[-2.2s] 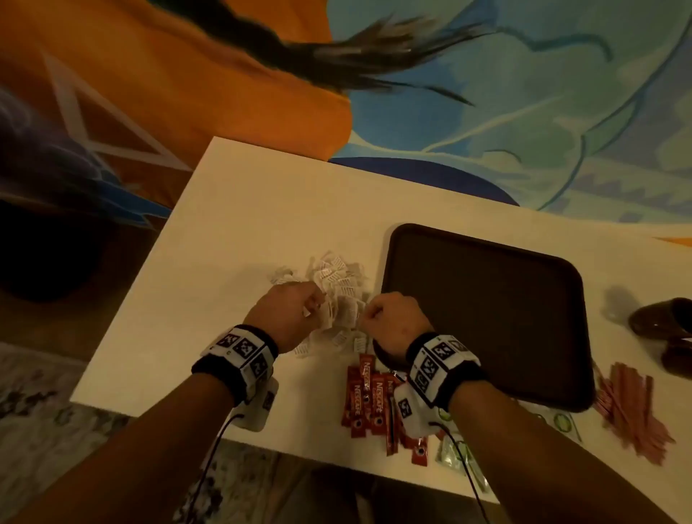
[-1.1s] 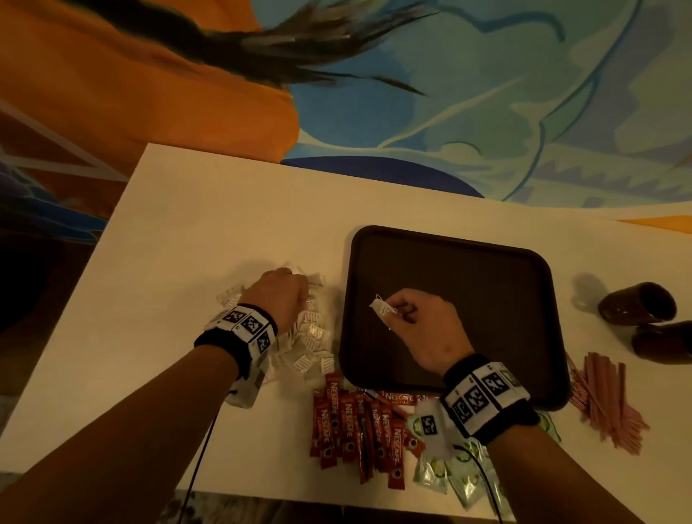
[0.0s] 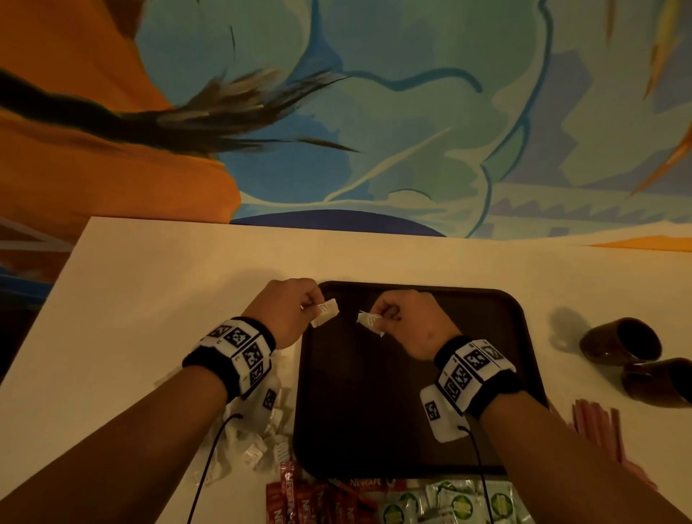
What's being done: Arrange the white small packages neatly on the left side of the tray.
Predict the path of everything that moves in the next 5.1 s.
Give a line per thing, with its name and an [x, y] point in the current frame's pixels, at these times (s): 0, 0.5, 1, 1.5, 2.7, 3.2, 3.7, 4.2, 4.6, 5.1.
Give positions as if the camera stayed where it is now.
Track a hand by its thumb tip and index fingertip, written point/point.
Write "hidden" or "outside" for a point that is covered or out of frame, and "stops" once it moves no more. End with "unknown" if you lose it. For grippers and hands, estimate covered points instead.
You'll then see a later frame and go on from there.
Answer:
small white tea bag: [370, 321] [364, 304] [358, 292] stops
small white tea bag: [324, 312] [333, 302] [333, 293] [334, 291] stops
small white tea bag: hidden hidden hidden hidden hidden hidden hidden [312, 346] [356, 340] [359, 301]
small white tea bag: hidden hidden hidden hidden hidden hidden hidden [265, 352] [321, 330] [330, 312]
left hand: [318, 306]/[321, 303] [329, 296]/[332, 293] [326, 283]/[333, 283] [326, 280]/[333, 279] [252, 314]/[260, 304] [241, 413]/[260, 393] [245, 397]/[255, 396] [257, 349]/[261, 347] [315, 318]/[317, 315] [322, 300]/[323, 299]
right hand: [374, 320]/[370, 318] [370, 299]/[365, 298] [358, 281]/[359, 280] [359, 279]/[360, 278] [347, 319]/[342, 309] [267, 399]/[270, 394] [274, 387]/[273, 393] [325, 344]/[325, 342] [363, 333]/[362, 333] [371, 296]/[368, 298]

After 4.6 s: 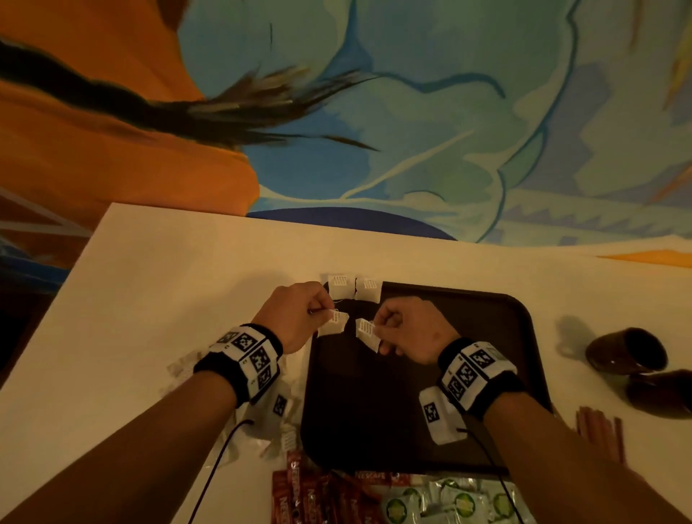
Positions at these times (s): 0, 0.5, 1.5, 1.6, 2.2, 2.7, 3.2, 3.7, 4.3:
small white tea bag: [368, 334] [370, 298] stops
small white tea bag: [333, 323] [341, 307] [345, 295] stops
small white tea bag: hidden hidden hidden hidden hidden hidden [286, 388] [354, 361] [374, 324]
small white tea bag: hidden hidden hidden hidden hidden hidden [251, 384] [291, 364] [348, 325]
left hand: [329, 310]/[331, 308] [335, 295]/[336, 293] [340, 284]/[339, 279] [338, 282]/[337, 276] [263, 355]/[265, 350] [260, 386]/[273, 374] [240, 380]/[243, 380] [284, 357]/[292, 344] [340, 318]/[342, 316]
right hand: [376, 328]/[375, 327] [383, 293]/[380, 294] [379, 286]/[378, 287] [381, 284]/[380, 284] [318, 365]/[318, 363] [283, 397]/[288, 390] [292, 393]/[295, 393] [363, 366]/[362, 361] [383, 318]/[383, 318]

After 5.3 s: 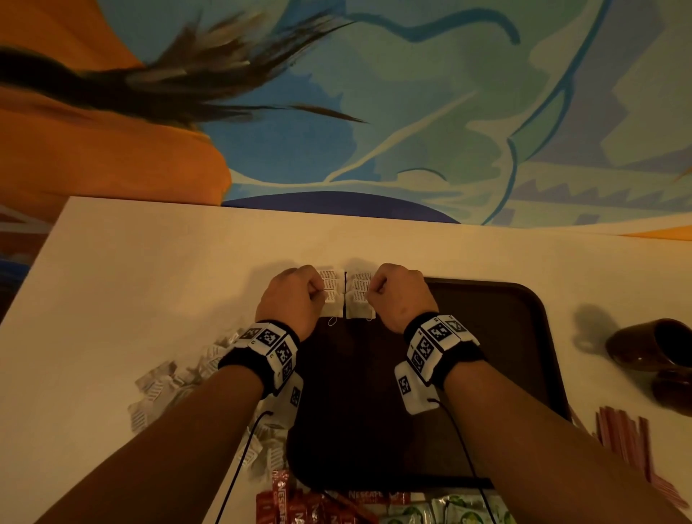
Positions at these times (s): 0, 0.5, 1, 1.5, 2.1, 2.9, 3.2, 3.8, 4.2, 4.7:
small white tea bag: hidden hidden hidden hidden [232, 392] [336, 377] [368, 358] [362, 324] [359, 314] [357, 314]
small white tea bag: hidden hidden hidden hidden [196, 434] [285, 383] [301, 343] [331, 313] stops
left hand: [323, 292]/[323, 289] [294, 287]/[293, 274] [199, 405]/[208, 400] [223, 420]/[245, 395] [183, 433]/[187, 428] [279, 386]/[262, 387] [302, 357]/[320, 347] [323, 312]/[343, 293] [328, 307]/[344, 289] [325, 322]/[330, 308]
right hand: [372, 290]/[372, 290] [382, 291]/[389, 285] [279, 410]/[280, 410] [260, 396]/[268, 373] [243, 393]/[244, 398] [342, 376]/[344, 374] [371, 357]/[374, 354] [369, 315]/[372, 312] [364, 306]/[371, 300] [355, 315]/[377, 302]

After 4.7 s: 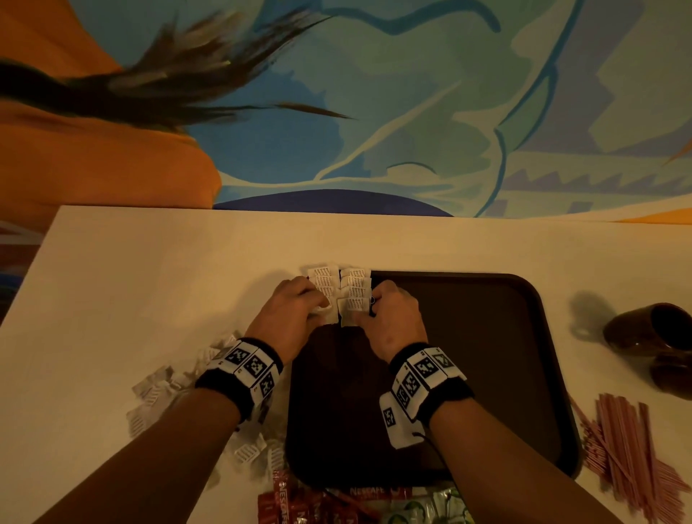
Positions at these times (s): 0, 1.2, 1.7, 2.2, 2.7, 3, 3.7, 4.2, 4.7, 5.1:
small white tea bag: hidden hidden hidden [245, 445] [228, 426] [216, 413] [364, 363] [356, 345] [352, 330] [351, 325]
small white tea bag: hidden hidden hidden hidden hidden [181, 414] [313, 360] [322, 335] [325, 325] [322, 323]
left hand: [321, 321]/[325, 306] [225, 363]/[235, 355] [223, 462]/[228, 439] [182, 448]/[173, 433] [178, 451]/[174, 442] [180, 427]/[173, 413] [312, 357]/[319, 343] [319, 335]/[328, 322] [321, 318]/[333, 312] [312, 326]/[319, 311]
right hand: [350, 312]/[372, 299] [315, 367]/[320, 343] [243, 467]/[243, 429] [241, 452]/[235, 427] [192, 447]/[188, 433] [218, 420]/[218, 423] [367, 366]/[376, 338] [361, 342]/[363, 342] [362, 322]/[364, 321] [360, 313]/[364, 315]

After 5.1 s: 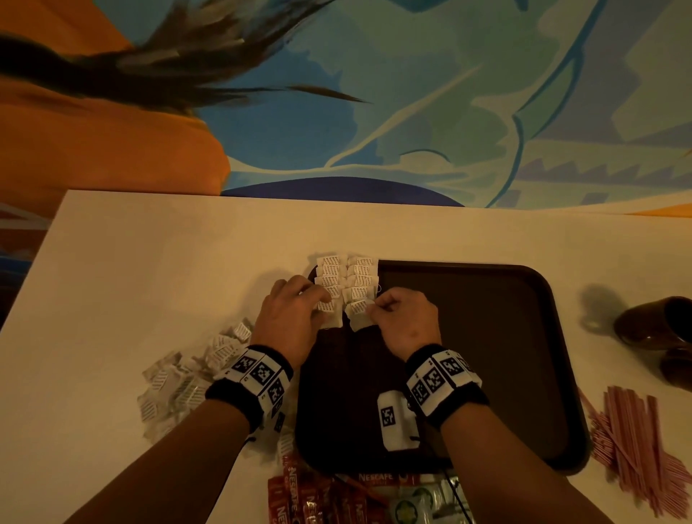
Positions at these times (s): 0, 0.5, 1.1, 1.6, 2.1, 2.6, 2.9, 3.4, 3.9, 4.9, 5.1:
small white tea bag: hidden hidden hidden [223, 381] [223, 381] [223, 381] [222, 368] [218, 372] [229, 374] [366, 352] [364, 339]
small white tea bag: hidden hidden hidden hidden [224, 435] [214, 424] [185, 424] [185, 425] [204, 404] [330, 349] [331, 333]
left hand: [322, 315]/[329, 300] [326, 323]/[329, 303] [235, 362]/[236, 350] [244, 464]/[240, 433] [238, 427]/[220, 427] [216, 421]/[206, 435] [182, 431]/[176, 439] [186, 423]/[178, 429] [198, 411]/[193, 415] [324, 340]/[328, 333] [324, 322]/[328, 317]
right hand: [370, 302]/[373, 304] [371, 304]/[373, 314] [333, 337]/[339, 336] [250, 450]/[245, 421] [246, 419]/[253, 427] [235, 400]/[236, 412] [247, 363]/[224, 338] [251, 366]/[223, 347] [251, 372]/[246, 371] [373, 336]/[372, 333] [370, 326]/[370, 320]

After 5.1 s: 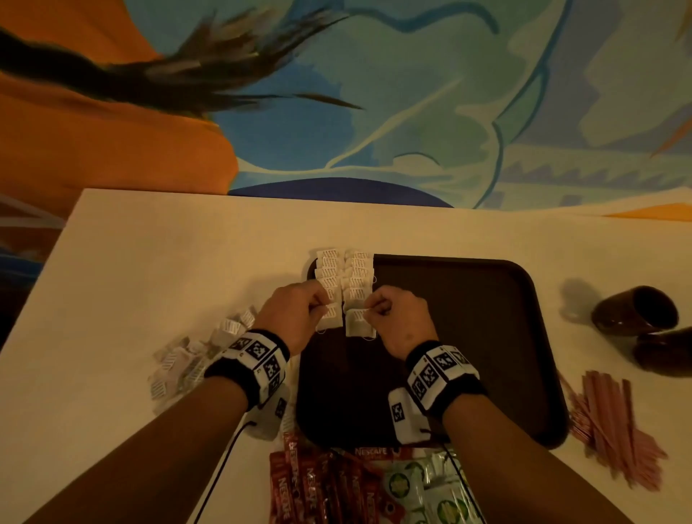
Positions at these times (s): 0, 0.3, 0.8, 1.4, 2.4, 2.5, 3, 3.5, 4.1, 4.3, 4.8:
small white tea bag: [360, 323] [357, 314] stops
small white tea bag: hidden hidden hidden hidden [266, 334] [267, 331] [311, 335] [389, 373] [353, 334] [352, 329] [356, 326]
small white tea bag: hidden hidden hidden hidden hidden hidden [247, 326] [332, 370] [326, 334] [326, 330] [328, 327]
left hand: [324, 307]/[327, 303] [326, 304]/[330, 301] [325, 301]/[327, 290] [256, 305]/[249, 284] [211, 328]/[216, 327] [213, 327]/[215, 328] [239, 323]/[234, 321] [325, 362]/[322, 360] [317, 326]/[317, 323] [317, 321]/[316, 319] [319, 318]/[316, 315]
right hand: [366, 312]/[366, 307] [366, 302]/[368, 295] [365, 299]/[371, 289] [351, 294]/[362, 274] [269, 331]/[265, 333] [266, 330]/[265, 331] [322, 326]/[311, 323] [393, 360]/[389, 360] [358, 323]/[353, 310] [367, 319]/[354, 304] [367, 317]/[362, 293]

